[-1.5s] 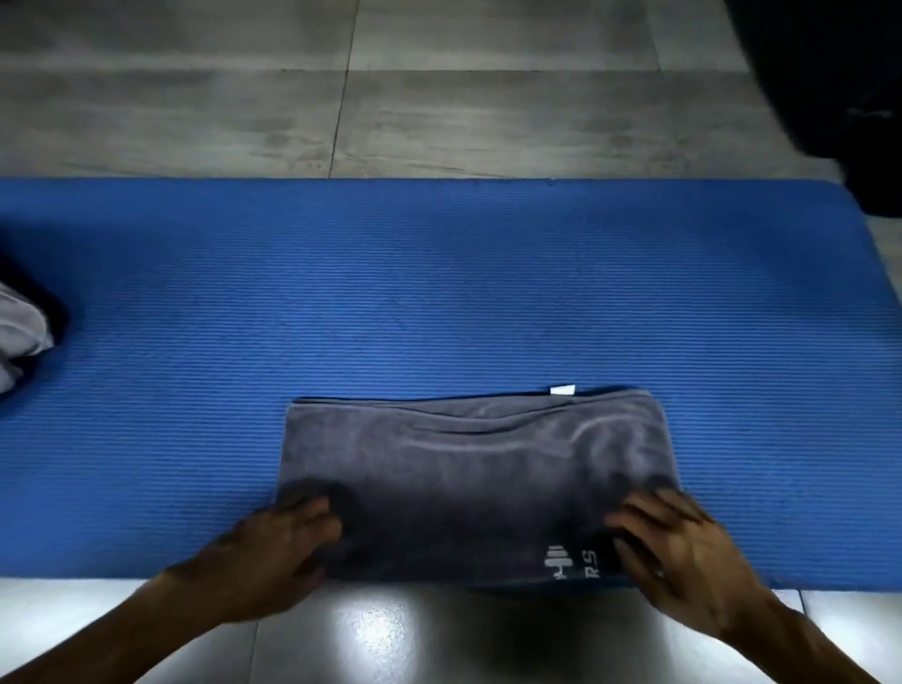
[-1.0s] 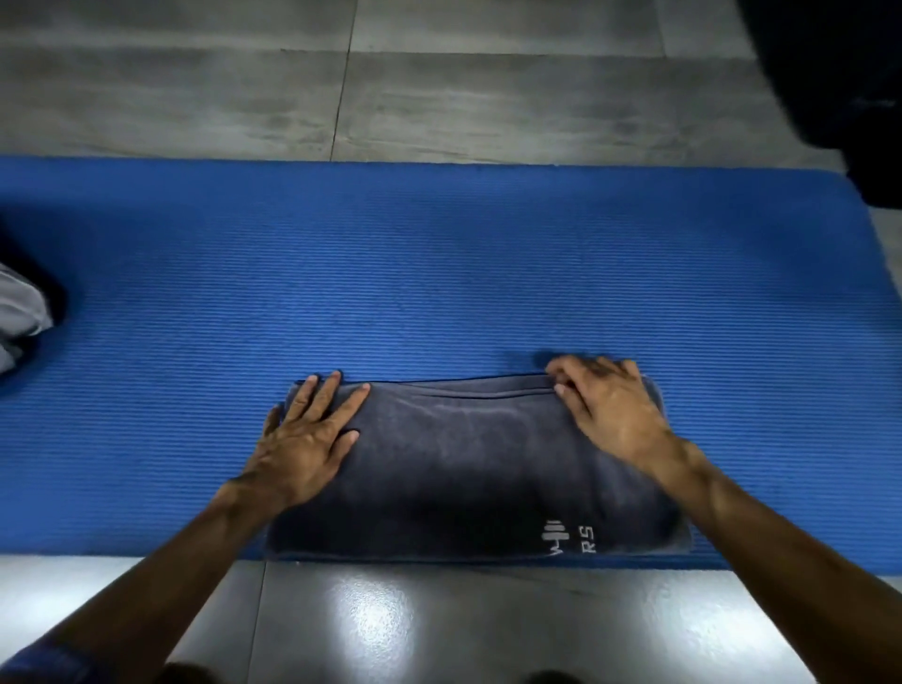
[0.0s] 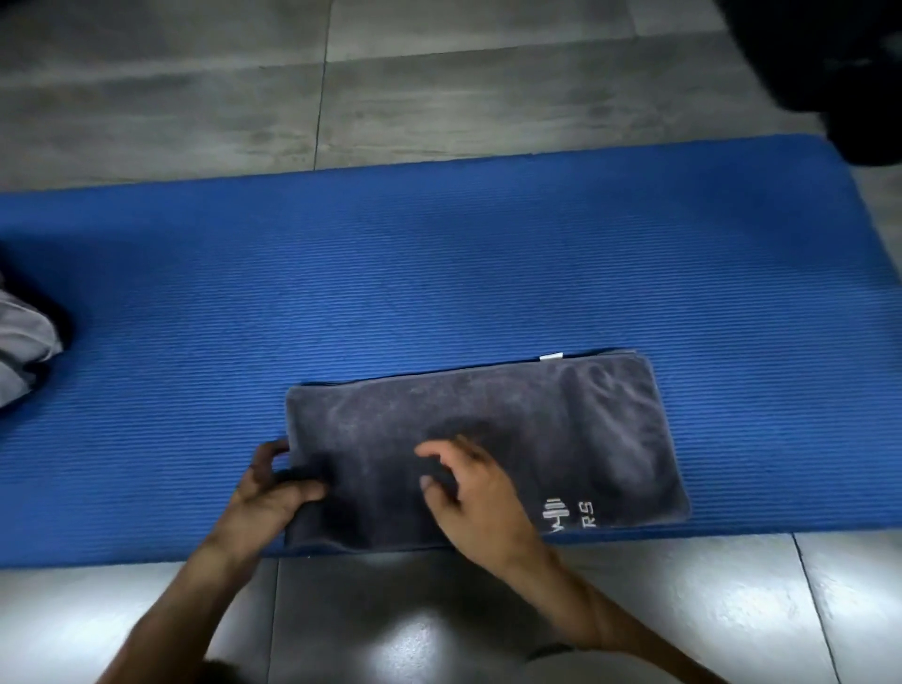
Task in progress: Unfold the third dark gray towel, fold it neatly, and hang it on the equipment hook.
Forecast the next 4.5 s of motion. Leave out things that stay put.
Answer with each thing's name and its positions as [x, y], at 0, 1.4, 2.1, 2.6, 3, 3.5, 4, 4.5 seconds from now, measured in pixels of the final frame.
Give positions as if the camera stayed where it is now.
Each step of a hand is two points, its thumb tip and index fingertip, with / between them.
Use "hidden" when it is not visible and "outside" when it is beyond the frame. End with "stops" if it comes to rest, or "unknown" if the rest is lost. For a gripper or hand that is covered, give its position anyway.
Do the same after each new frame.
dark gray towel with white logo: [482, 451] [573, 446] [573, 444] [577, 457] [545, 471] [524, 459] [531, 426] hidden
left hand: [336, 489]/[311, 449] [525, 453]/[530, 376] [481, 539]/[515, 508] [532, 494]/[539, 455] [434, 405]/[437, 401] [473, 487]/[433, 436] [472, 465]/[450, 428] unknown
right hand: [423, 478]/[416, 453] [653, 432]/[674, 389] [623, 538]/[621, 484] [666, 516]/[654, 475] [613, 392]/[616, 375] [570, 484]/[577, 440] [509, 381]/[517, 362] unknown

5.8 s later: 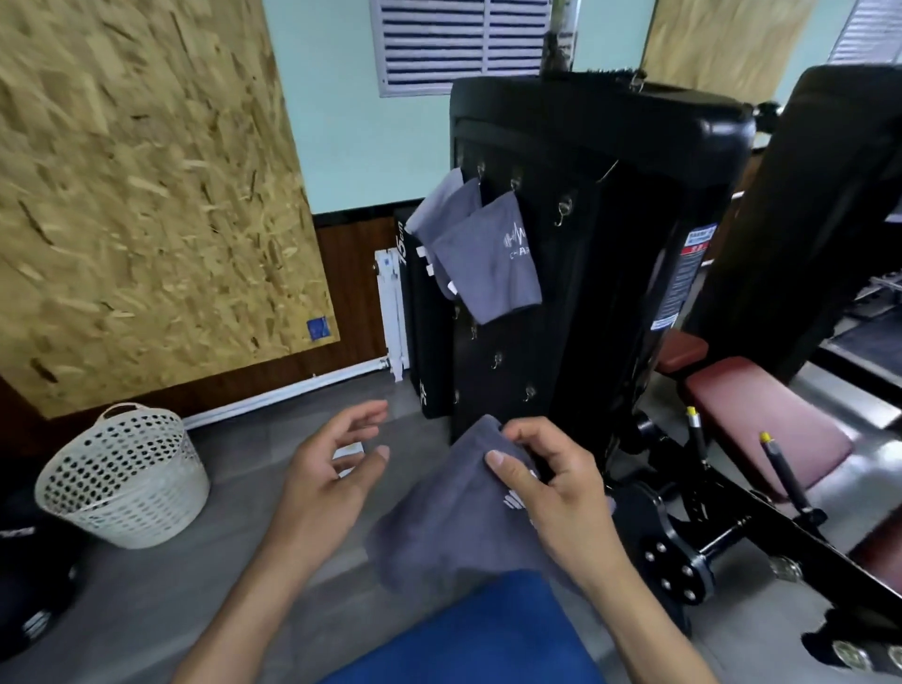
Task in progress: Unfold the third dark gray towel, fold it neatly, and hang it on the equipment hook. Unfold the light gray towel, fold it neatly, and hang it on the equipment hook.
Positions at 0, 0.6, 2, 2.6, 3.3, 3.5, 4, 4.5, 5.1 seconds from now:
dark gray towel with white logo: [465, 515] [456, 357] [534, 301] [539, 314] [552, 306] stops
left hand: [390, 451]/[392, 405] [434, 273]/[441, 258] [547, 219]/[551, 206] [544, 239]/[548, 232] [451, 334]/[452, 309] [430, 380]/[425, 357] [333, 626]/[325, 581] outside outside
right hand: [492, 454]/[492, 446] [478, 282]/[478, 276] [559, 214]/[562, 209] [560, 237]/[563, 229] [492, 344]/[496, 332] [463, 418]/[473, 406] [405, 664]/[419, 631] outside outside

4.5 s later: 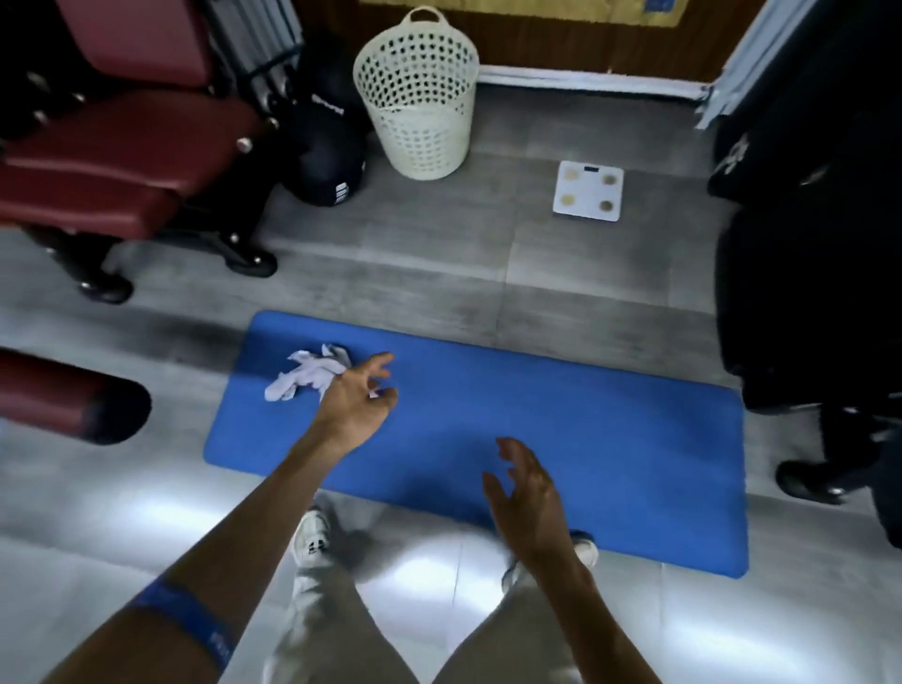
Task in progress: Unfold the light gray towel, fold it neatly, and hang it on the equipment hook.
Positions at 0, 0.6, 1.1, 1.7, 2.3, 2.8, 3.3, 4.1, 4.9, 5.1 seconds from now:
light gray towel: [310, 372] [310, 372] [310, 372] [258, 371] [105, 334] [71, 480] outside outside outside outside
left hand: [393, 395]/[391, 361] [251, 447]/[257, 432] [303, 452]/[306, 442] [239, 428]/[243, 411] [56, 361]/[72, 348] outside [196, 680]/[234, 658] outside unknown
right hand: [486, 470]/[498, 443] [300, 476]/[309, 467] [338, 443]/[341, 427] [244, 413]/[245, 391] [58, 346]/[68, 282] outside/[17, 537] outside unknown

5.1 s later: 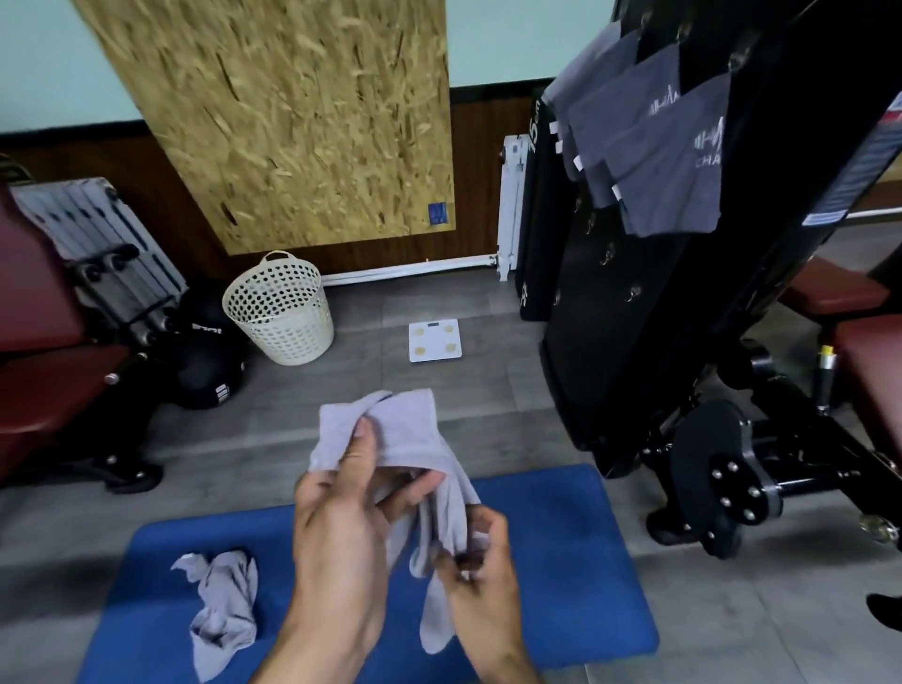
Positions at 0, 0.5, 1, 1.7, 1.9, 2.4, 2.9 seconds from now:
light gray towel: [416, 472] [388, 505] [402, 561] [357, 607] [354, 594] [363, 681] [371, 607]
left hand: [373, 423]/[411, 421] [261, 457]/[284, 478] [362, 519]/[348, 523] [250, 566]/[223, 571] [213, 567]/[181, 567] [195, 682]/[149, 674] [183, 600]/[180, 609]
right hand: [434, 553]/[449, 518] [498, 518]/[476, 504] [352, 473]/[388, 480] [469, 614]/[480, 593] [447, 591]/[471, 571] outside/[564, 652] [507, 551]/[535, 564]

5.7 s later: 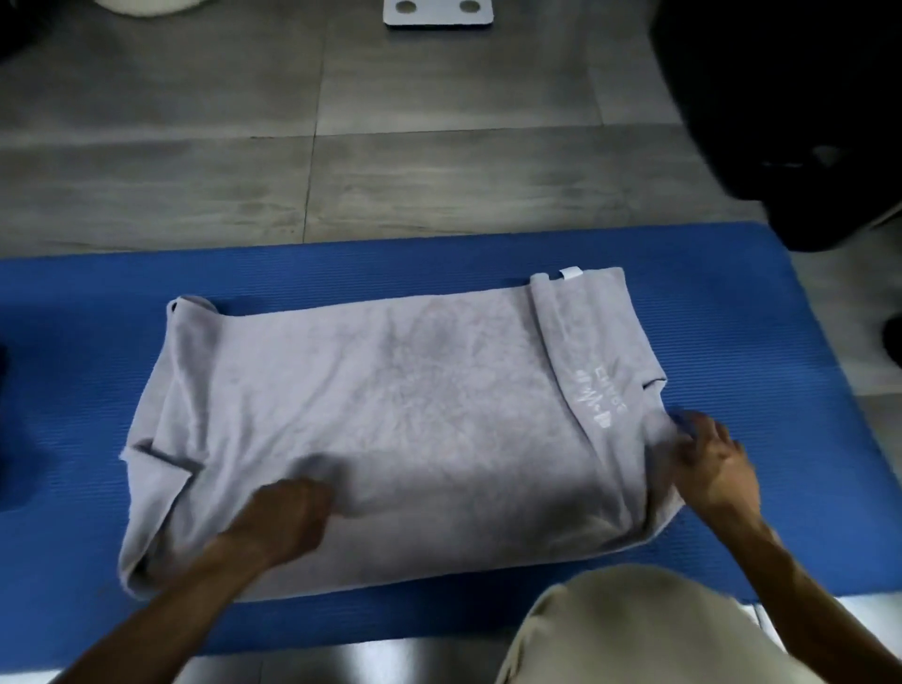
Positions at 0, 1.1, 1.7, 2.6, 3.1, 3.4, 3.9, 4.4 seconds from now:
light gray towel: [402, 430] [437, 421] [442, 434] [304, 476] [275, 472] [286, 468] [312, 463] [373, 435]
left hand: [324, 508]/[337, 493] [475, 527]/[500, 421] [476, 523]/[497, 446] [59, 608]/[16, 625] outside [95, 575]/[34, 571] [50, 588]/[12, 587] [297, 550]/[293, 501]
right hand: [673, 451]/[678, 430] [679, 318]/[679, 310] [707, 544]/[724, 512] [165, 366]/[152, 354] [137, 339]/[129, 338] [148, 367]/[149, 350] [138, 412]/[129, 389] [213, 390]/[242, 377]

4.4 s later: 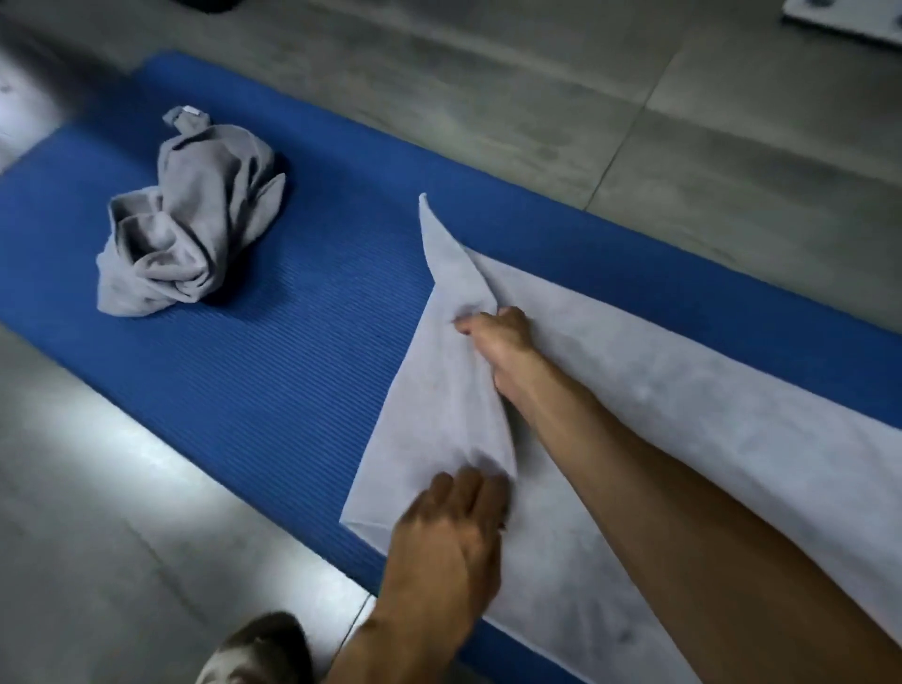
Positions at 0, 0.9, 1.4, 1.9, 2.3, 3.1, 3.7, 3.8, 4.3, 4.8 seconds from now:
light gray towel: [606, 465] [805, 590] [844, 621] [812, 599] [608, 503] [636, 520] [663, 536] [694, 541] [682, 533] [674, 537]
left hand: [482, 540]/[501, 486] outside [735, 674]/[741, 664] [510, 592]/[506, 595] [382, 536]/[371, 526] outside outside outside outside [453, 571]/[405, 531]
right hand: [455, 317]/[476, 316] [889, 454]/outside [874, 512]/[867, 484] [571, 399]/[573, 409] [562, 401]/[555, 382] [769, 431]/[769, 413] [816, 462]/[808, 407] [867, 466]/[857, 411] [865, 559]/[878, 505] outside

